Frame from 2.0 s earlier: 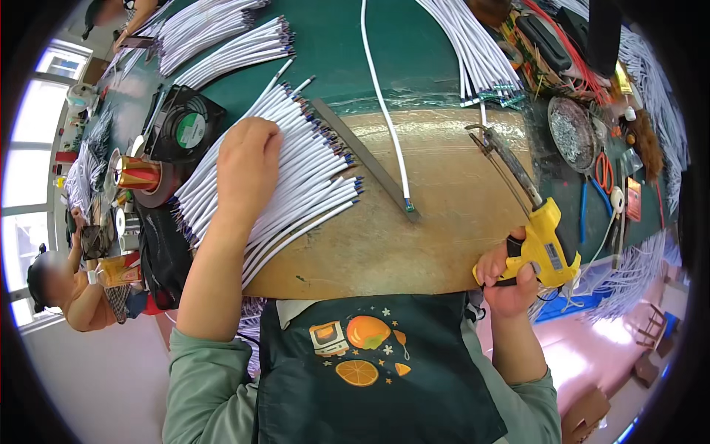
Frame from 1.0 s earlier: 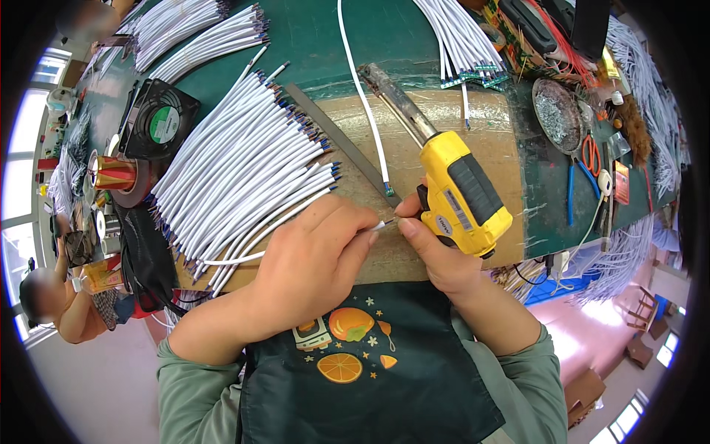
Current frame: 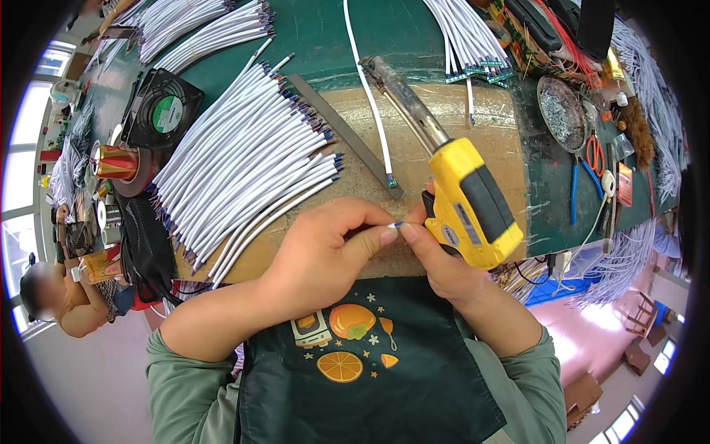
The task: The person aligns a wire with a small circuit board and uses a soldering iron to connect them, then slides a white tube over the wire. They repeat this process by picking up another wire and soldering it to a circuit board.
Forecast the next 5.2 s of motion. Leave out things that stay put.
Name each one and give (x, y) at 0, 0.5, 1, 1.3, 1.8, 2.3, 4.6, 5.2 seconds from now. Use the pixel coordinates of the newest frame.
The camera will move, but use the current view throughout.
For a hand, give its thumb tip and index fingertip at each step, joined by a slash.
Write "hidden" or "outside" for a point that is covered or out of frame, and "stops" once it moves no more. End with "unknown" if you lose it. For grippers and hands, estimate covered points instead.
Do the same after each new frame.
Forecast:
yellow soldering gun: (457, 170) (460, 147) (446, 147) (454, 142) (454, 144) (454, 143) (484, 260) (521, 205)
long white cable with circuit board: (359, 69) (359, 69) (358, 65) (359, 73) (359, 75) (362, 79) (364, 84) (368, 81)
short white wire: (390, 226) (372, 193) (353, 199) (351, 197) (355, 193) (266, 238) (360, 189) (365, 196)
left hand: (388, 238)/(387, 232) (372, 200)/(366, 195) (373, 198)/(366, 191) (371, 195)/(367, 189) (378, 191)/(376, 178) (379, 191)/(378, 180) (382, 190)/(377, 186) (387, 205)/(383, 196)
right hand: (407, 232)/(413, 216) (415, 212)/(434, 159) (412, 215)/(425, 165) (418, 206)/(428, 162) (418, 208)/(430, 162) (418, 206)/(431, 160) (472, 303)/(461, 263) (483, 257)/(485, 207)

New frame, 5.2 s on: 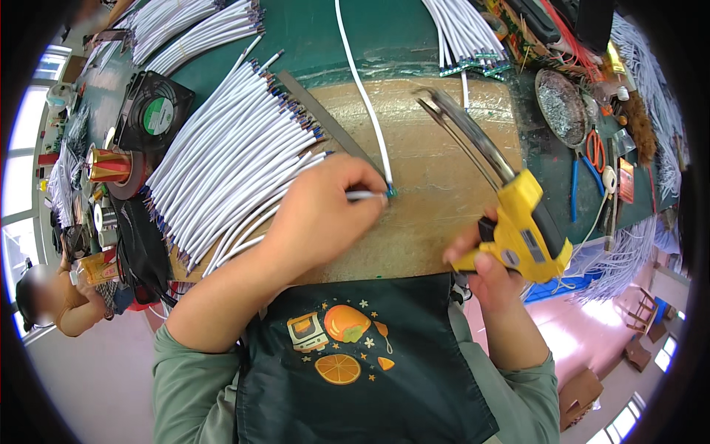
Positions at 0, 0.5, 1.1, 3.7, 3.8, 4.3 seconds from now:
yellow soldering gun: (518, 203) (489, 183) (495, 227) (522, 245) (517, 215) (362, 44)
long white cable with circuit board: (355, 75) (427, 119) (459, 146) (465, 165) (449, 169) (320, 123)
short white wire: (355, 195) (299, 214) (241, 235) hidden (238, 258) hidden
left hand: (378, 204)/(373, 195) (360, 181)/(354, 174) (358, 175)/(355, 177) (330, 173)/(329, 180) (278, 177)/(284, 186) (280, 362)/(291, 348)
right hand: (478, 258)/(480, 205) (461, 251)/(456, 196) (467, 289)/(466, 225) (513, 296)/(494, 239) (512, 271)/(496, 192) (375, 94)/(348, 69)

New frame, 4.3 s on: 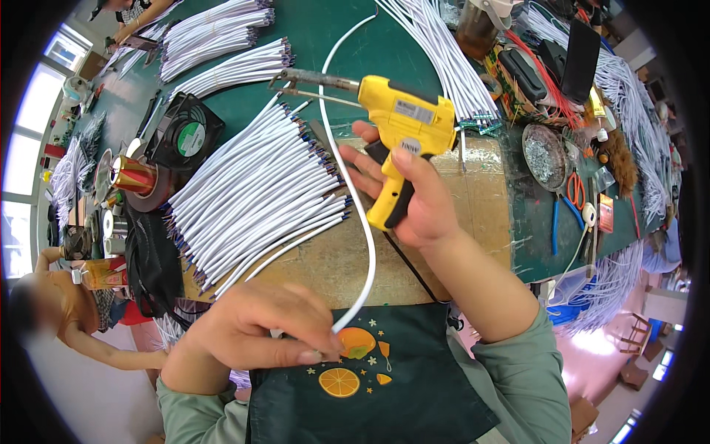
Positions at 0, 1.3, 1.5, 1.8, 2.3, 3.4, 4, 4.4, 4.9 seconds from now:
yellow soldering gun: (388, 109) (513, 215) (511, 213) (511, 217) (448, 217) (459, 229) (466, 254) (476, 288) (468, 290)
long white cable with circuit board: (343, 169) (399, 125) stops
short white wire: hidden hidden hidden (313, 223) (389, 276) (353, 238) (354, 232) (354, 233) (359, 226)
left hand: (314, 363)/(328, 347) (328, 216)/(318, 206) (316, 216)/(307, 209) (319, 225)/(315, 219) (375, 286)/(376, 275) (377, 239)/(376, 228) (381, 233)/(381, 219) (381, 230)/(380, 221) (383, 227)/(380, 223)
right hand: (397, 152)/(372, 126) (506, 258)/(484, 220) (505, 256)/(482, 220) (494, 265)/(482, 224) (413, 275)/(426, 232) (425, 280)/(437, 241) (433, 305)/(442, 263) (451, 333)/(450, 310) (446, 327)/(445, 307)

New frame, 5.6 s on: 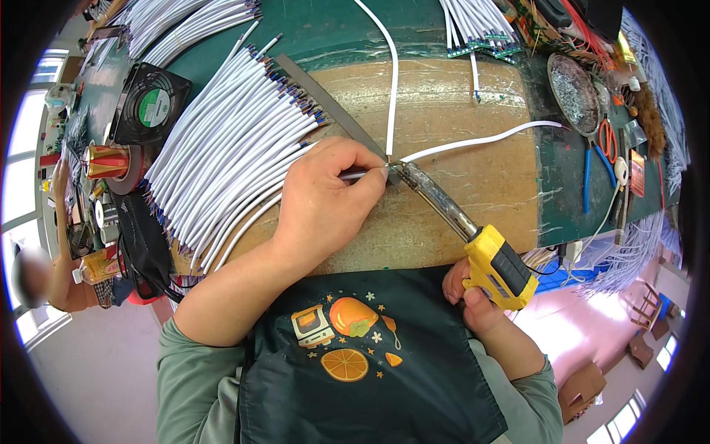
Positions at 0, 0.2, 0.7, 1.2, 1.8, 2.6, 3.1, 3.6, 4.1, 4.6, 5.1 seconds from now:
yellow soldering gun: (485, 250) (490, 250) (504, 249) (537, 252) (493, 157) (561, 195) (502, 115) (498, 106) (505, 254) (490, 248) (490, 245)
long white cable with circuit board: (394, 53) (394, 53) (394, 53) (383, 44) (417, 131) (461, 149) (445, 102) (451, 103) (465, 137) stops
short white wire: (484, 140) (484, 140) (484, 140) (512, 156) (456, 172) (483, 187) (438, 160) (446, 154) (486, 153) stops
short white wire: (347, 175) (348, 175) (346, 178) (327, 208) (305, 244) (303, 269) (302, 263) (298, 244) stops
left hand: (376, 174)/(374, 171) (376, 174)/(374, 171) (376, 173)/(372, 168) (393, 206)/(396, 200) (361, 145)/(359, 147) (376, 172)/(365, 167) stops
right hand: (465, 295)/(461, 278) (473, 299)/(462, 260) (485, 302)/(472, 248) (506, 309)/(501, 243) (488, 228)/(473, 163) (558, 268)/(513, 201) (503, 181)/(471, 131) (502, 167)/(473, 125) (484, 314)/(472, 258) (466, 298)/(465, 260) (472, 297)/(465, 262)

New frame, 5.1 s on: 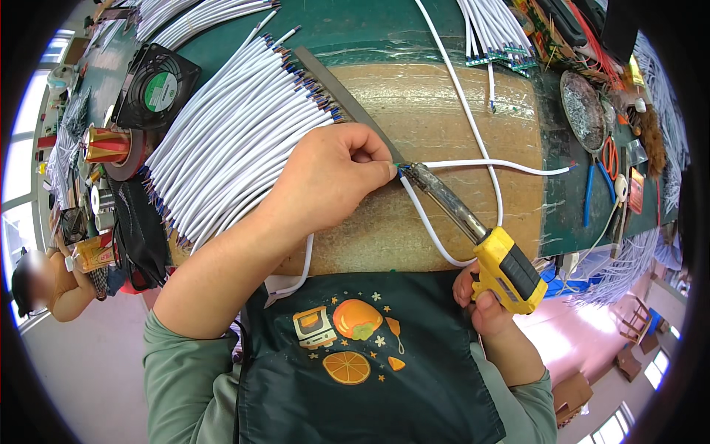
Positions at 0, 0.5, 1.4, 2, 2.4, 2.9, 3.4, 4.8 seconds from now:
yellow soldering gun: (495, 252) (497, 251) (579, 233) (578, 231) (608, 190) (605, 150) stops
long white cable with circuit board: (485, 150) (485, 150) (493, 162) (500, 165) (506, 186) hidden hidden hidden
short white wire: (497, 162) (498, 163) (500, 173) (501, 172) (410, 126) hidden hidden hidden
short white wire: (309, 244) (310, 244) (362, 192) (361, 190) (262, 267) hidden hidden hidden
left hand: (390, 171)/(383, 168) (390, 171)/(382, 168) (405, 210)/(384, 182) (405, 213)/(392, 183) (171, 179)/(174, 148) unknown
right hand: (476, 302)/(469, 268) (484, 304)/(471, 260) (567, 275)/(547, 224) (564, 272)/(546, 226) (608, 219)/(580, 187) (606, 166)/(591, 161) (602, 161)/(588, 158) (600, 168)/(585, 169)

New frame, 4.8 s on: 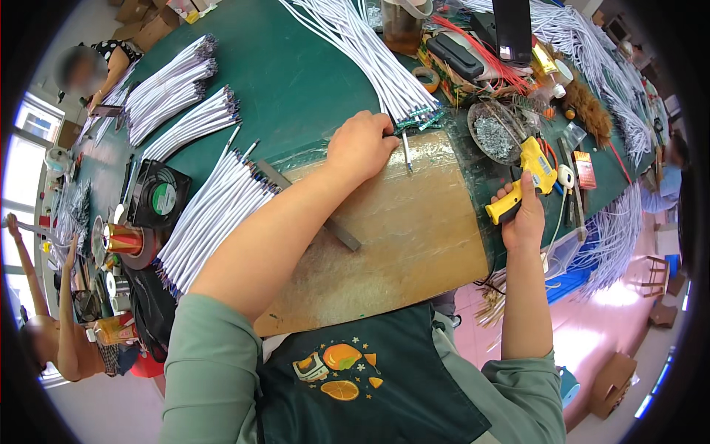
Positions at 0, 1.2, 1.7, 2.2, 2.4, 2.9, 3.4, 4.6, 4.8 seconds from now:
yellow soldering gun: (531, 155) (535, 156) (535, 156) (536, 156) (535, 155) (538, 157) (528, 183) (393, 215) (392, 212)
long white cable with circuit board: hidden hidden (353, 53) (347, 52) (341, 47) (328, 135) (329, 150) (333, 155) (333, 155)
left hand: (391, 139)/(384, 133) (391, 128)/(387, 121) (370, 132)/(377, 130) (361, 130)/(363, 131) (353, 127)/(353, 127) (338, 249)/(343, 241) (339, 258)/(332, 241) (348, 293)/(349, 283) (351, 290)/(348, 282)

